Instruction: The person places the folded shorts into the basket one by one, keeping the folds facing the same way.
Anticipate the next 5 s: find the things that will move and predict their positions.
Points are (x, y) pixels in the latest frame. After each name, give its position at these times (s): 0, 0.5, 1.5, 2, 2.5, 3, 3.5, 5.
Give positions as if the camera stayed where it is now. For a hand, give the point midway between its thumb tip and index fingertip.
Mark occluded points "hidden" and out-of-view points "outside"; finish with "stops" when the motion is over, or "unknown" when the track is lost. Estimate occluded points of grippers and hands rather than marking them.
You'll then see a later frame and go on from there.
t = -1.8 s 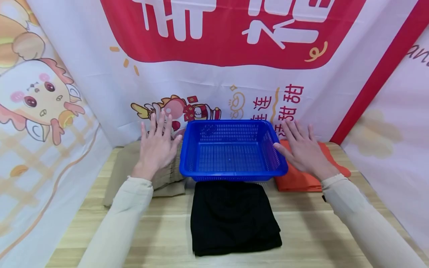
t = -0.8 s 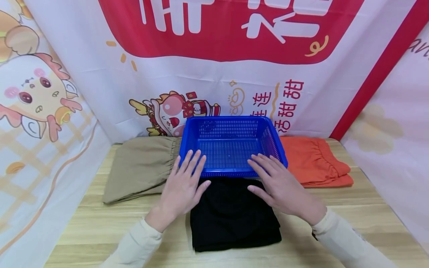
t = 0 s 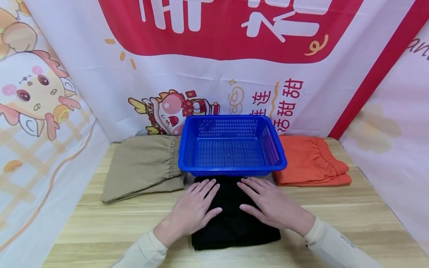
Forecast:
black folded shorts: (232, 213) (232, 213) (232, 213) (233, 212) (233, 211) (233, 210) (235, 215) (237, 168)
left hand: (217, 197) (212, 201) (211, 199) (196, 188) (207, 192) (208, 191) (209, 196) (202, 142)
right hand: (235, 195) (240, 199) (249, 195) (255, 189) (248, 197) (244, 196) (244, 197) (262, 146)

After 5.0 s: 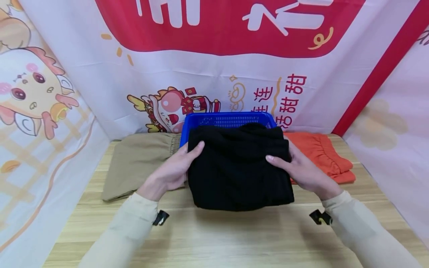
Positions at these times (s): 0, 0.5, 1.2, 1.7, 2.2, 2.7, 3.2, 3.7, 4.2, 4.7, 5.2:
black folded shorts: (239, 167) (238, 142) (236, 132) (234, 140) (232, 144) (232, 149) stops
left hand: (202, 140) (205, 115) (204, 118) (204, 127) (202, 131) (201, 142) (200, 138) (193, 132) (177, 141) (147, 150) (123, 156)
right hand: (264, 144) (260, 120) (254, 113) (253, 121) (253, 130) (252, 136) (250, 135) (252, 140) (243, 157) (225, 185) (215, 196)

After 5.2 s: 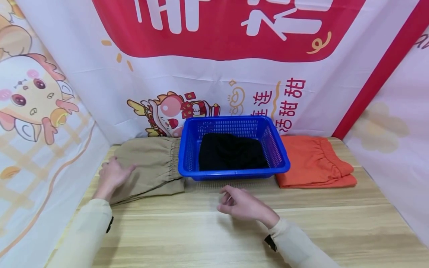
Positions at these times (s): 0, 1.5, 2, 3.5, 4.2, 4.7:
khaki folded shorts: (145, 169) (140, 193) (139, 194) (138, 202) (138, 198) (157, 181)
left hand: (123, 160) (111, 186) (116, 185) (119, 186) (111, 181) (119, 171)
right hand: (215, 200) (190, 205) (176, 189) (163, 195) (160, 202) (182, 178)

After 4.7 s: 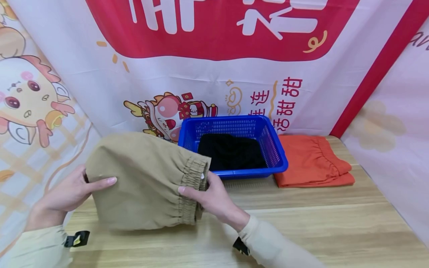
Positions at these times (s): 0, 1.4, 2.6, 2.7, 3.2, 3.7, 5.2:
khaki folded shorts: (145, 182) (224, 132) (227, 145) (226, 145) (227, 145) stops
left hand: (115, 173) (190, 111) (193, 134) (193, 136) (197, 144) (199, 138) (225, 150)
right hand: (179, 179) (259, 109) (253, 132) (253, 132) (255, 130) (251, 131) (265, 136)

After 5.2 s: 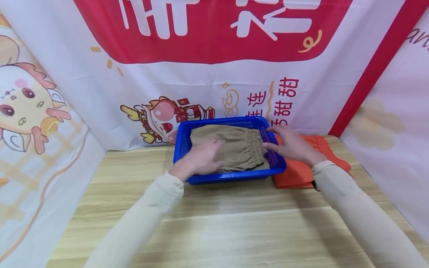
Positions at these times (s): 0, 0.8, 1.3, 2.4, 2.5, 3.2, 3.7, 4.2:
orange folded shorts: (305, 167) (305, 167) (309, 162) (313, 198) (313, 201) (315, 203) (321, 209) (339, 208)
left hand: (222, 152) (278, 200) (285, 194) (292, 241) (292, 239) (283, 198) (290, 196) (303, 199)
right hand: (262, 137) (321, 155) (323, 163) (337, 196) (337, 198) (338, 196) (338, 190) (350, 178)

